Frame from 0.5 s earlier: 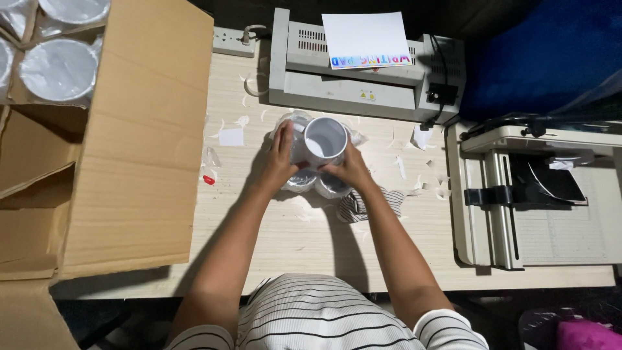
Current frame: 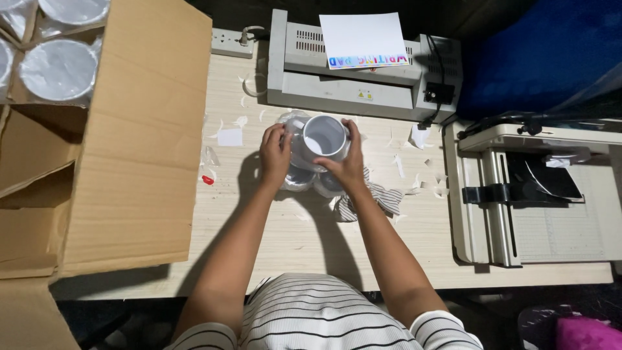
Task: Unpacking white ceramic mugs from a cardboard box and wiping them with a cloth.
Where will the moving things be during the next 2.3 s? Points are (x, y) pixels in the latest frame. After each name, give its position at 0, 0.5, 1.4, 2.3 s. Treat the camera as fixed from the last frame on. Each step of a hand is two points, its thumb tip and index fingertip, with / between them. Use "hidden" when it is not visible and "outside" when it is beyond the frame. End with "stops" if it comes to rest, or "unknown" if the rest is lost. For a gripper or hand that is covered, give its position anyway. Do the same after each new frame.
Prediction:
white ceramic mug: (324, 139) (325, 152) (333, 147) (317, 140)
striped cloth: (372, 201) (372, 201) (372, 201) (355, 197)
clear plastic wrapper: (295, 139) (292, 140) (292, 144) (276, 141)
left hand: (292, 135)/(283, 129) (276, 134)/(278, 137) (289, 158)/(282, 140) (289, 135)/(319, 137)
right hand: (312, 165)/(350, 120) (306, 173)/(341, 133) (308, 172)/(354, 127) (366, 201)/(374, 200)

